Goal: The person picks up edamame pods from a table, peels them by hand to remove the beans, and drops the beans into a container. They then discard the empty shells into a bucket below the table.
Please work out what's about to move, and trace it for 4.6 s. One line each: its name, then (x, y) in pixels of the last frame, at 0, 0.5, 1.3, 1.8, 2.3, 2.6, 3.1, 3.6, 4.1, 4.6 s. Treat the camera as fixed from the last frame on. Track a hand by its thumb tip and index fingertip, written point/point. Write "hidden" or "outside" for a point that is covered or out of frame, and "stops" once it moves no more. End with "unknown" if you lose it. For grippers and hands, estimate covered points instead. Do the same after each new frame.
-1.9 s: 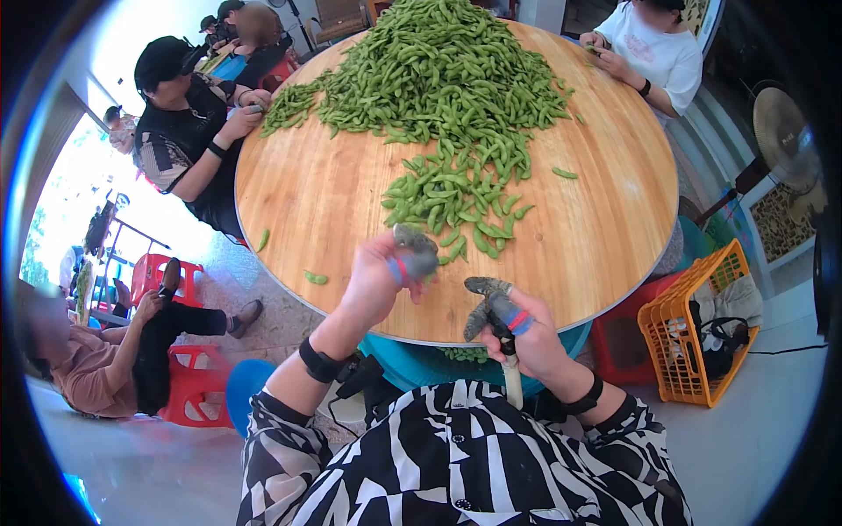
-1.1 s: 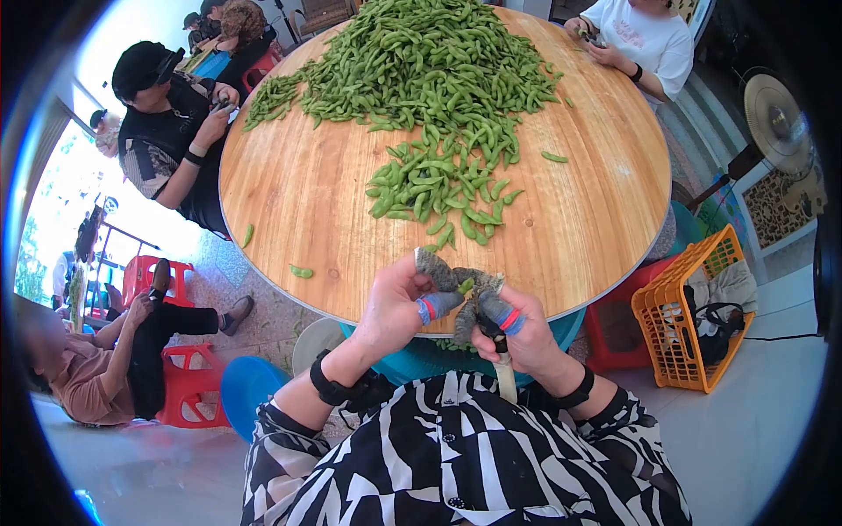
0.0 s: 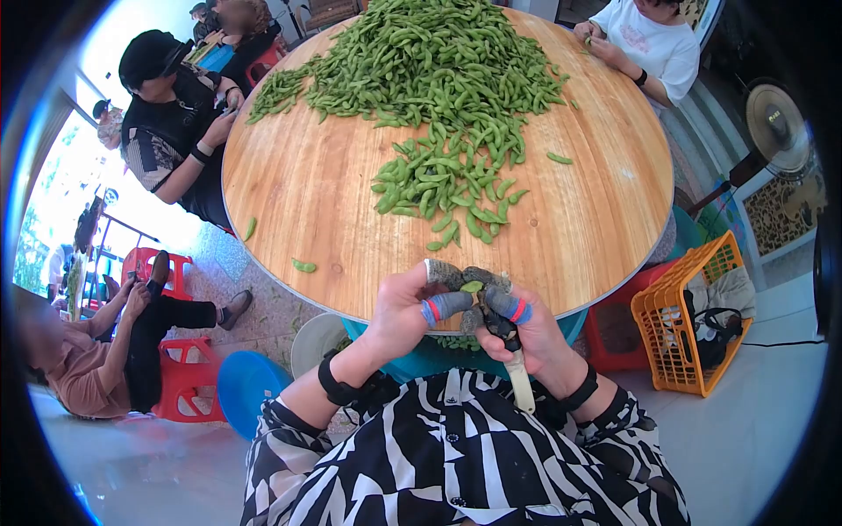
small knife with cream handle: (514, 360) (518, 309) (510, 344) (517, 365) (515, 361) (505, 355) (505, 355) (508, 358) (508, 357) (514, 352)
green edamame pod: hidden hidden hidden hidden (403, 236) (457, 270) (470, 289) (466, 283) (469, 279) (470, 288)
left hand: (466, 297)/(464, 281) (462, 307)/(471, 302) (321, 386)/(323, 376) (388, 205)/(380, 193) (395, 233)/(398, 228) (444, 272)/(447, 254) (461, 297)/(462, 277) (455, 291)/(453, 270) (459, 287)/(453, 267) (453, 280)/(446, 263)
right hand: (499, 289)/(471, 290) (483, 310)/(483, 289) (483, 352)/(479, 330) (514, 297)/(484, 297) (502, 296)/(474, 288) (501, 279)/(469, 292) (504, 276)/(465, 291) (496, 290)/(471, 292) (491, 293)/(465, 275) (490, 301)/(465, 279)

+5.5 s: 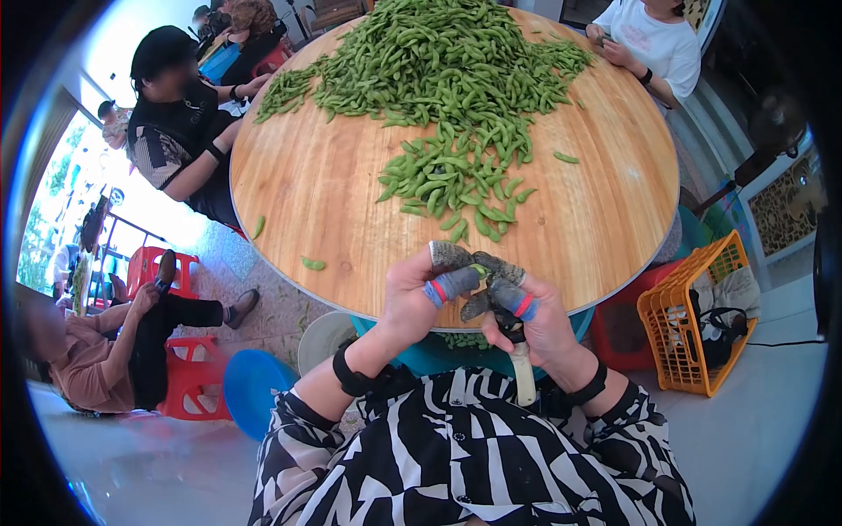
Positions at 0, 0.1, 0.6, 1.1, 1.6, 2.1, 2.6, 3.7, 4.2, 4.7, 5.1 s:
small knife with cream handle: (520, 354) (523, 352) (536, 352) (529, 306) (520, 317) (519, 339) (531, 361) (522, 364) (523, 365) (528, 361) (531, 362)
green edamame pod: (479, 271) (480, 274) (487, 313) (484, 302) (478, 302) hidden hidden hidden hidden hidden hidden
left hand: (470, 275)/(471, 263) (469, 278)/(471, 269) (483, 316)/(487, 302) (472, 310)/(474, 287) (471, 310)/(475, 285) (381, 363)/(387, 349) (418, 224)/(417, 215) (470, 305)/(470, 278) (471, 309)/(471, 278) (465, 304)/(466, 284) (472, 303)/(475, 283)
right hand: (502, 283)/(479, 274) (503, 285)/(481, 276) (496, 308)/(494, 292) (498, 308)/(502, 288) (494, 320)/(499, 300) (493, 349)/(486, 341) (525, 298)/(502, 297) (512, 299)/(484, 301) (514, 301)/(482, 284) (510, 303)/(483, 289) (518, 283)/(487, 296)

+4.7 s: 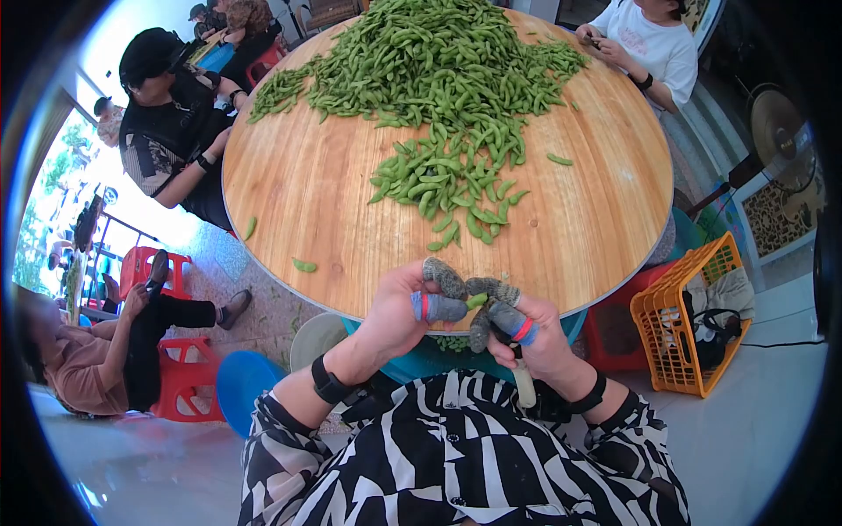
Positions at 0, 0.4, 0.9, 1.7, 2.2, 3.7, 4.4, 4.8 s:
small knife with cream handle: (520, 364) (523, 365) (515, 365) (522, 364) (494, 347) (516, 378) (507, 354) (512, 359)
green edamame pod: (476, 300) (477, 293) (465, 304) (393, 283) (355, 271) hidden hidden hidden
left hand: (456, 307)/(457, 287) (463, 306)/(467, 286) (458, 320)/(458, 310) (462, 322)/(467, 341) (349, 280)/(348, 269) (431, 158)/(427, 149) (472, 281)/(467, 260) (472, 291)/(465, 268)
right hand: (502, 306)/(475, 292) (510, 286)/(478, 299) (489, 310)/(467, 313) (477, 343)/(475, 326) (471, 364)/(470, 355) (499, 322)/(472, 320) (504, 288)/(478, 269) (503, 298)/(478, 274)

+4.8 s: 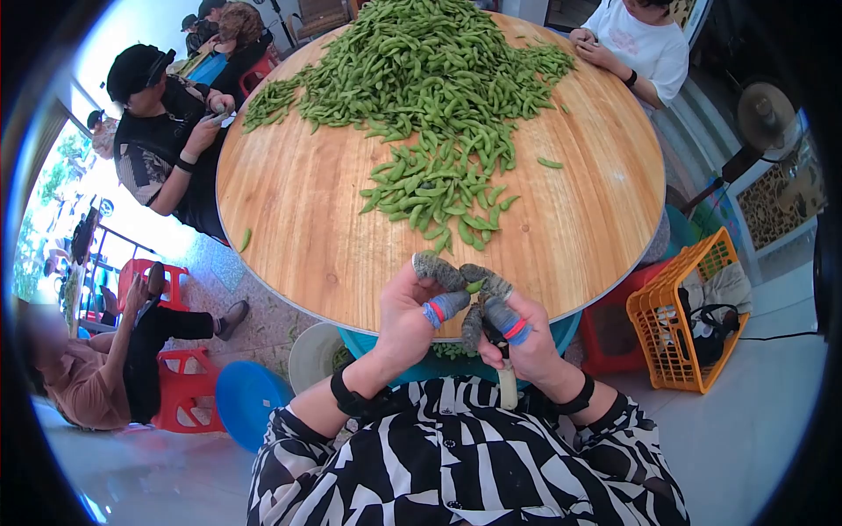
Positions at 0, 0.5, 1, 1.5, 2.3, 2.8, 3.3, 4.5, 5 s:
small knife with cream handle: (505, 364) (516, 361) (527, 358) (529, 377) (562, 359) (560, 361) (529, 373) (519, 333) (517, 341)
green edamame pod: (474, 287) (473, 311) (489, 317) (467, 345) (491, 292) (509, 301) (490, 302) (491, 326) (487, 337)
left hand: (464, 298)/(456, 276) (457, 299)/(451, 275) (473, 325)/(473, 302) (467, 357)/(472, 336) (472, 301)/(467, 272) (490, 309)/(483, 280) (479, 315)/(471, 289) (480, 328)/(479, 298) (474, 336)/(471, 308)
right hand: (495, 305)/(469, 281) (489, 323)/(475, 290) (487, 333)/(485, 301) (496, 331)/(485, 338) (517, 306)/(493, 309) (540, 308)/(506, 288) (512, 316)/(483, 304) (492, 344)/(487, 313) (492, 343)/(489, 323)

